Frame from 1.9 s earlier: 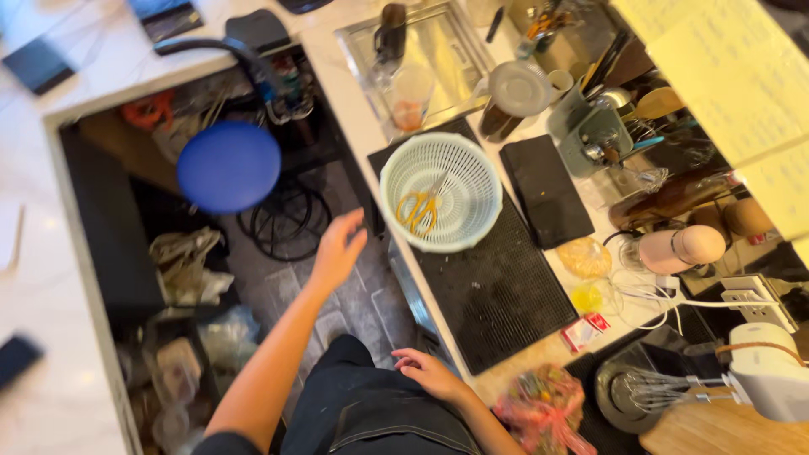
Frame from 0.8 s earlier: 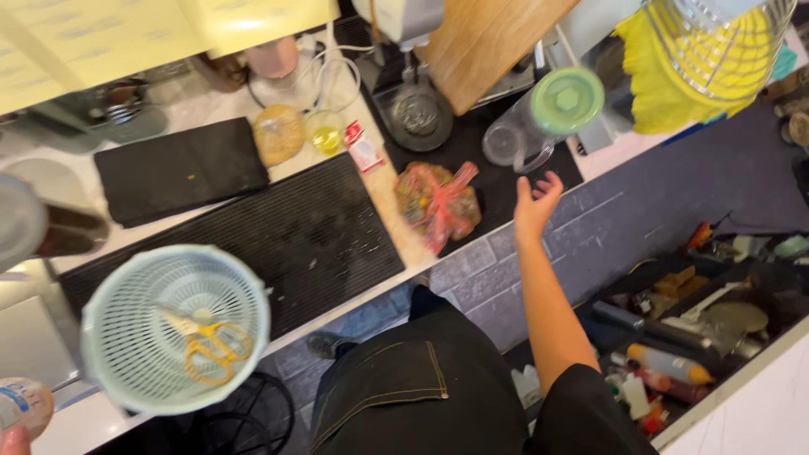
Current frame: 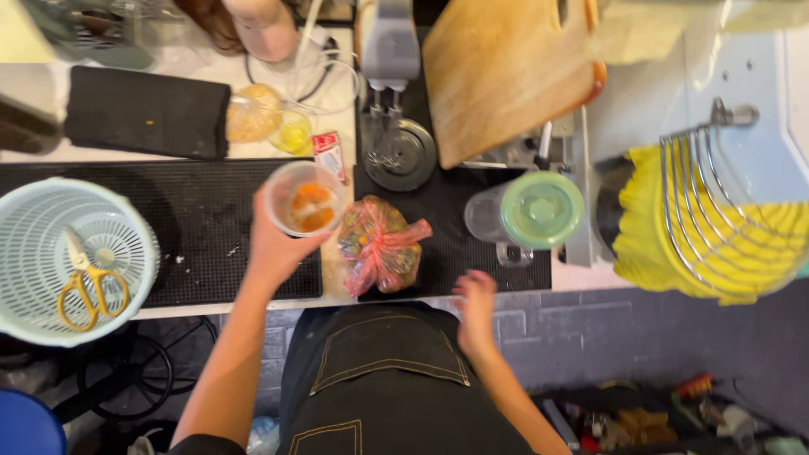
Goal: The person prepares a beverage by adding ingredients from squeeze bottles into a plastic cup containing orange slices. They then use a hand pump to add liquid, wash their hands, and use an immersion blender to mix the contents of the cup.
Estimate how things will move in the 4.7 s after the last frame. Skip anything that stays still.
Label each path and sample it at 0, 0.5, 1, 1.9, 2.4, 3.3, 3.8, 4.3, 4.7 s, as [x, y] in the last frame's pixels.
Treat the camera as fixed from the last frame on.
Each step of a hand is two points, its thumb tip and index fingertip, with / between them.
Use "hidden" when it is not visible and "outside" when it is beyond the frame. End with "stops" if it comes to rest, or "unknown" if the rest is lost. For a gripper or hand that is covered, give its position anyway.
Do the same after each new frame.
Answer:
clear plastic cup with orange contents: [305, 200] [338, 192] [384, 158] [389, 150] stops
white and grey electric mixer: [389, 44] [380, 29] [384, 38] [386, 49] [383, 46] [389, 56] [397, 72] stops
left hand: [330, 232]/[284, 179] [356, 217]/[315, 165] [403, 178]/[359, 137] [409, 175]/[371, 125] [409, 176]/[370, 126] [368, 211]/[344, 174] [361, 288]/[364, 261] [374, 340]/[388, 312] [461, 312]/[472, 292]
right hand: [462, 270]/[474, 258] outside [368, 0]/outside [366, 92]/[410, 17] [365, 94]/[385, 15] [368, 105]/[414, 26] [428, 275]/[426, 261] [397, 343]/[396, 325] [440, 348]/[442, 329]

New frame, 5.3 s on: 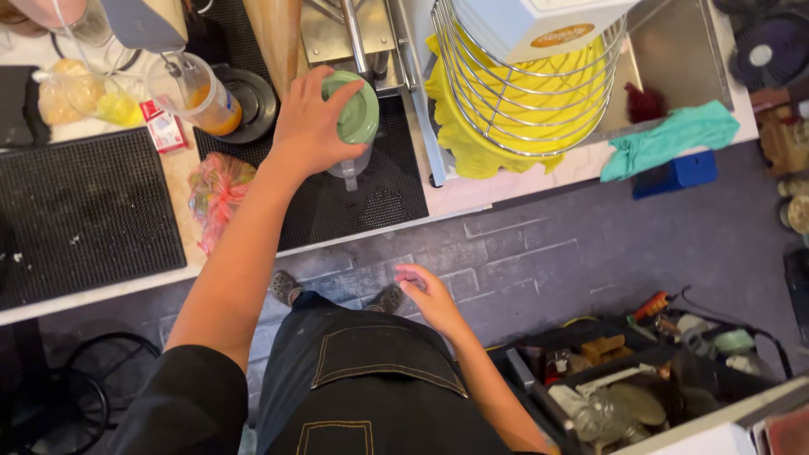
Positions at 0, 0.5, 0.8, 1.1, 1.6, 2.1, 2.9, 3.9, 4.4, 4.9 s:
ribbed clear glass: hidden hidden hidden hidden hidden outside outside [208, 249] [82, 351] [45, 393]
left hand: [360, 147]/[360, 81] [360, 152]/[366, 88] [373, 141]/[350, 80] [382, 127]/[343, 75] [301, 248]/[292, 218] [203, 327]/[217, 300] unknown
right hand: [401, 284]/[395, 268] [395, 275]/[388, 260] [379, 273]/[370, 259] [375, 279]/[367, 265] [347, 284]/[337, 274] [220, 258]/[212, 243] unknown

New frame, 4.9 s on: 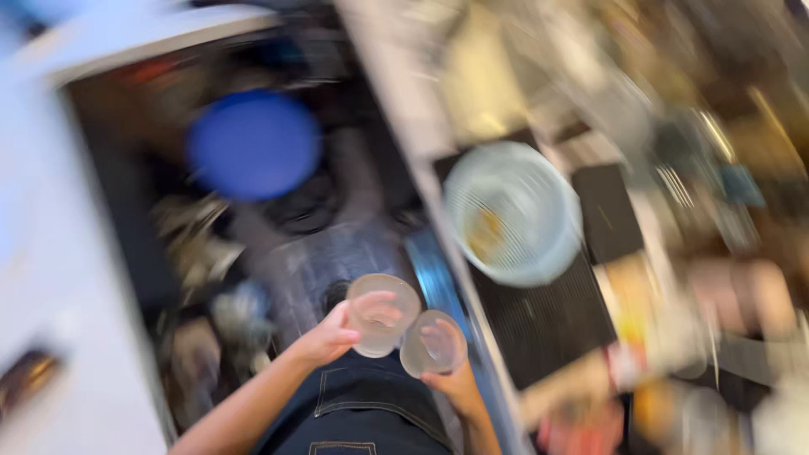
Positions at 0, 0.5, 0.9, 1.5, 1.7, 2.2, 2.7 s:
ribbed clear glass: [380, 313] outside outside outside hidden hidden hidden
ribbed clear glass: [434, 345] [238, 352] [128, 396] [45, 427] [45, 427] hidden hidden
glass fridge door with metal frame: [432, 272] [432, 272] [432, 272] [432, 272] [432, 272] [398, 275] [360, 278]
left hand: [360, 339]/[394, 298] [232, 451]/outside outside outside/[197, 452] [239, 372]/[244, 362] [388, 362]/[392, 344] [368, 322]/[368, 301]
right hand: [424, 379]/[441, 324] [267, 372]/[230, 330] [159, 408]/[121, 375] [310, 314]/[317, 298] [436, 294]/[441, 295] [462, 329]/[460, 332] [369, 372]/[374, 358]

